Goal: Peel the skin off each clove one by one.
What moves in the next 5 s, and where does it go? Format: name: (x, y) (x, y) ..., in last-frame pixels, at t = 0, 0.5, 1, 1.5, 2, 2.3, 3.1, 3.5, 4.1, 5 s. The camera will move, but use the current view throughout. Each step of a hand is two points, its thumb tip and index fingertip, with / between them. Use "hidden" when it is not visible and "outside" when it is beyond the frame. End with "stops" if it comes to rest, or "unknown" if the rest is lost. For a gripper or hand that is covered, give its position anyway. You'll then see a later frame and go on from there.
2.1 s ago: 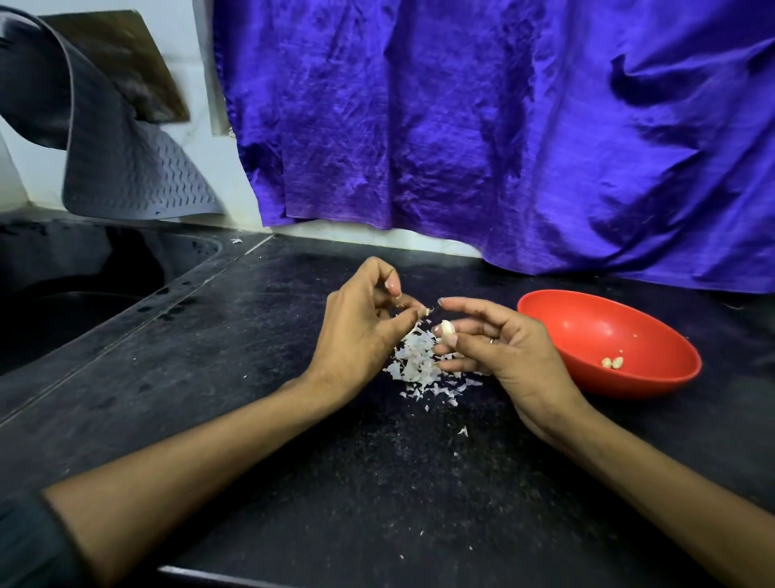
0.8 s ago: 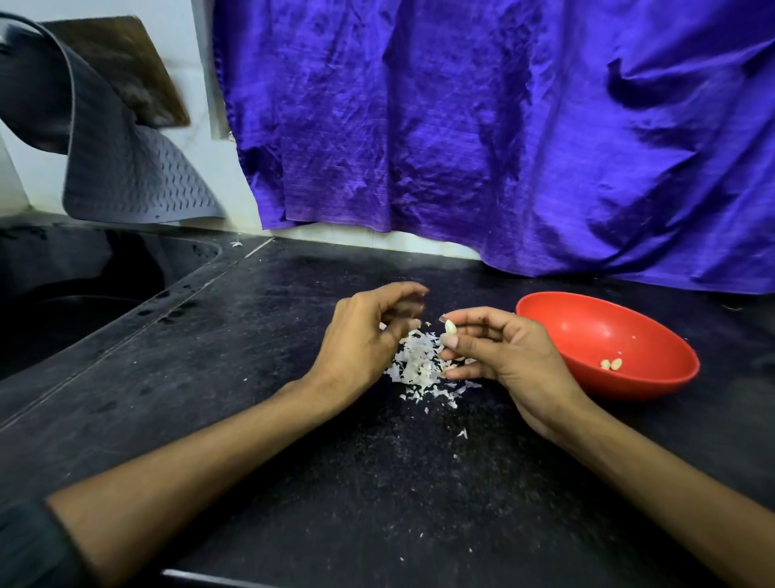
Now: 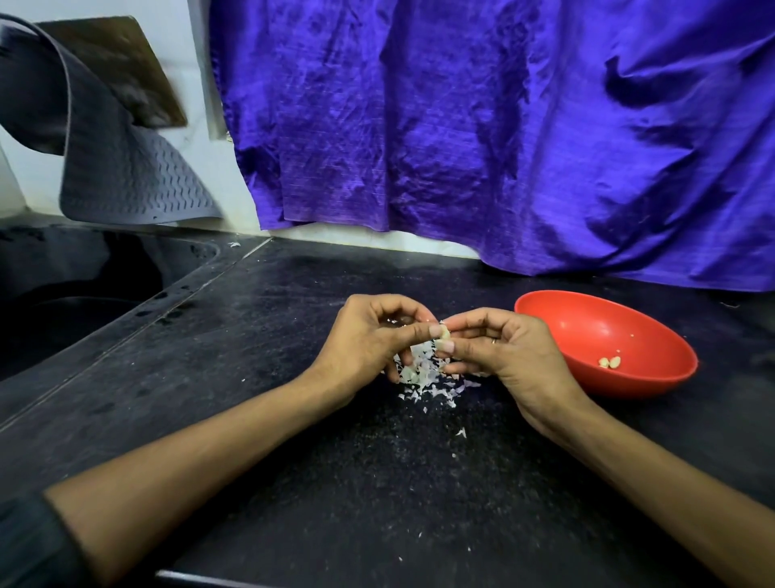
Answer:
left hand: (442, 330)/(436, 329) (439, 327)/(434, 334) (444, 323)/(437, 333) (444, 325)/(434, 335) (431, 322)/(441, 318) (439, 326)/(444, 327) (439, 326)/(446, 334) (435, 322)/(439, 332) (428, 317)/(436, 328) (420, 307)/(426, 316)
right hand: (441, 350)/(439, 331) (441, 349)/(438, 331) (438, 351)/(437, 328) (445, 345)/(442, 336) (443, 342)/(450, 325) (449, 334)/(450, 320) (446, 337)/(442, 320) (443, 338)/(437, 321) (446, 337)/(437, 315) (453, 331)/(446, 305)

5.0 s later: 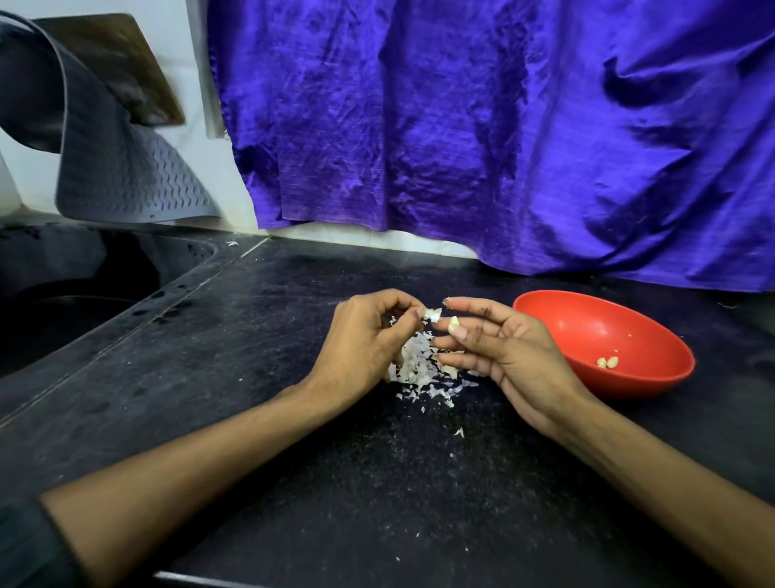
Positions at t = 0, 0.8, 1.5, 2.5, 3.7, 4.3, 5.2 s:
garlic clove: (454, 325) (459, 324) (458, 323) (439, 333) (434, 334) (447, 328) (438, 345)
left hand: (418, 307)/(425, 316) (422, 324)/(424, 322) (421, 319)/(405, 329) (439, 318)/(427, 282) (438, 322)/(425, 315) (424, 315)/(421, 288) (439, 325)/(421, 298)
right hand: (452, 331)/(444, 305) (453, 337)/(450, 316) (454, 338)/(449, 315) (445, 339)/(433, 313) (438, 351)/(423, 326) (449, 340)/(436, 315) (443, 356)/(430, 321)

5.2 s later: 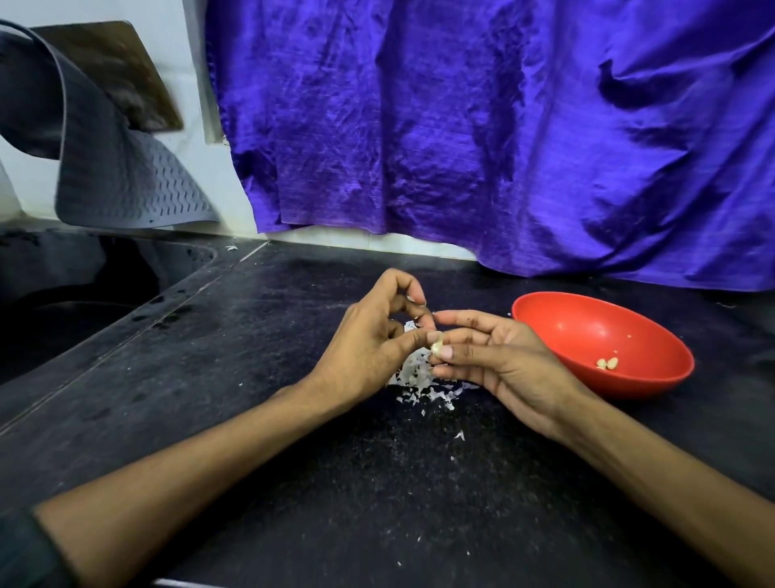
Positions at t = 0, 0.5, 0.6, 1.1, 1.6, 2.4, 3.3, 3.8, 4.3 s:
garlic clove: (437, 348) (431, 353) (432, 353) (438, 343) (448, 330) (451, 333) (452, 328) (457, 336) (568, 308)
left hand: (438, 327)/(420, 301) (431, 331)/(420, 323) (430, 333)/(423, 326) (416, 324)/(414, 317) (430, 333)/(421, 319) (434, 332)/(424, 331) (428, 324)/(419, 322) (420, 330)/(424, 323) (546, 311)/(536, 296)
right hand: (442, 359)/(429, 324) (437, 362)/(422, 328) (436, 362)/(421, 327) (443, 352)/(429, 319) (451, 338)/(434, 321) (455, 326)/(436, 327) (451, 314)/(447, 337) (452, 341)/(445, 328) (559, 308)/(551, 298)

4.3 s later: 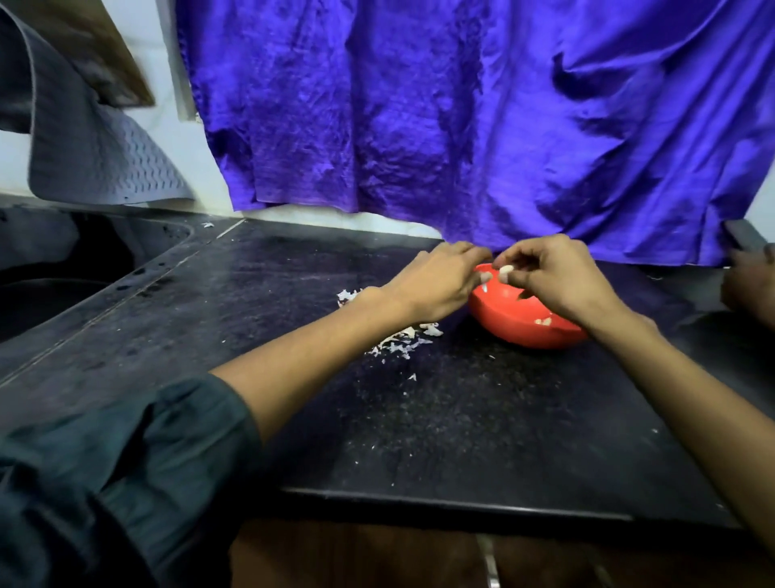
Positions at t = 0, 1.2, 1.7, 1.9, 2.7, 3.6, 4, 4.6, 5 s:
garlic clove: hidden (405, 333) (409, 310) (416, 299) (416, 290) (409, 293) (408, 296) stops
left hand: (487, 276)/(481, 264) (389, 292)/(399, 287) (399, 284)/(397, 284) (393, 280)/(400, 276) (379, 288)/(399, 284) (412, 289)/(405, 286) (412, 287)/(403, 285) (410, 286)/(399, 292) (406, 284)/(397, 291)
right hand: (499, 273)/(491, 265) (405, 333)/(400, 332) (410, 309)/(397, 303) (416, 295)/(404, 297) (412, 296)/(407, 272) (410, 297)/(407, 268) (408, 299)/(402, 286) (406, 306)/(397, 292) (403, 307)/(396, 295)

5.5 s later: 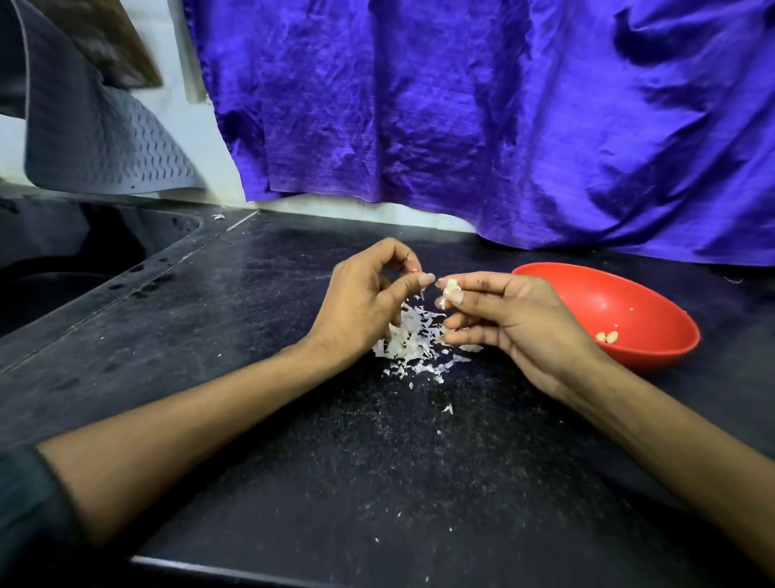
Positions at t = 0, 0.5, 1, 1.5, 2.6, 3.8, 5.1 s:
left hand: (429, 276)/(414, 277) (438, 290)/(432, 287) (438, 290)/(444, 282) (441, 297)/(441, 291) (435, 286)/(424, 293) (434, 288)/(446, 274) (440, 284)/(435, 287)
right hand: (447, 295)/(437, 290) (451, 289)/(432, 290) (451, 288)/(444, 271) (445, 292)/(433, 280) (443, 297)/(432, 292) (452, 292)/(440, 280) (451, 292)/(437, 291)

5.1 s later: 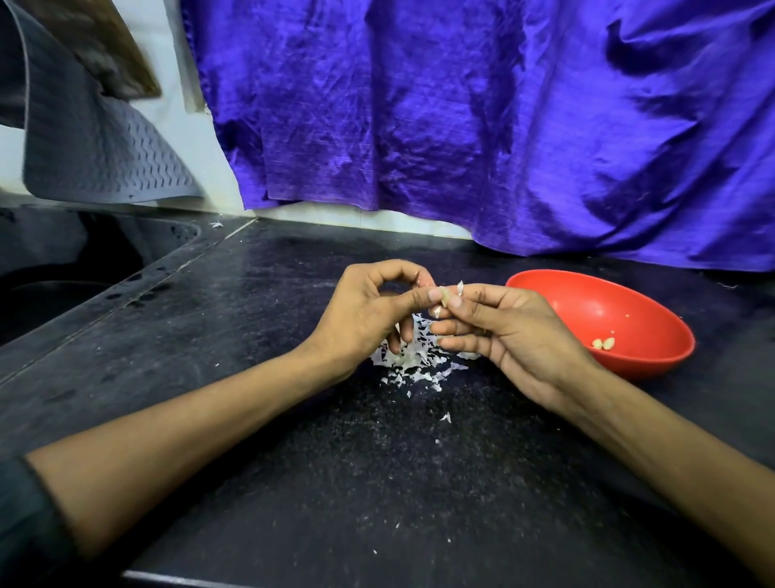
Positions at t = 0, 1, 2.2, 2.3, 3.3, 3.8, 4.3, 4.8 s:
garlic clove: (446, 297) (447, 291) (444, 302) (442, 299) (464, 269) (457, 284) (450, 293) (446, 300)
right hand: (448, 300)/(434, 300) (450, 296)/(441, 291) (443, 307)/(433, 299) (441, 305)/(430, 298) (466, 275)/(463, 267) (454, 292)/(452, 277) (447, 299)/(446, 289) (441, 303)/(443, 295)

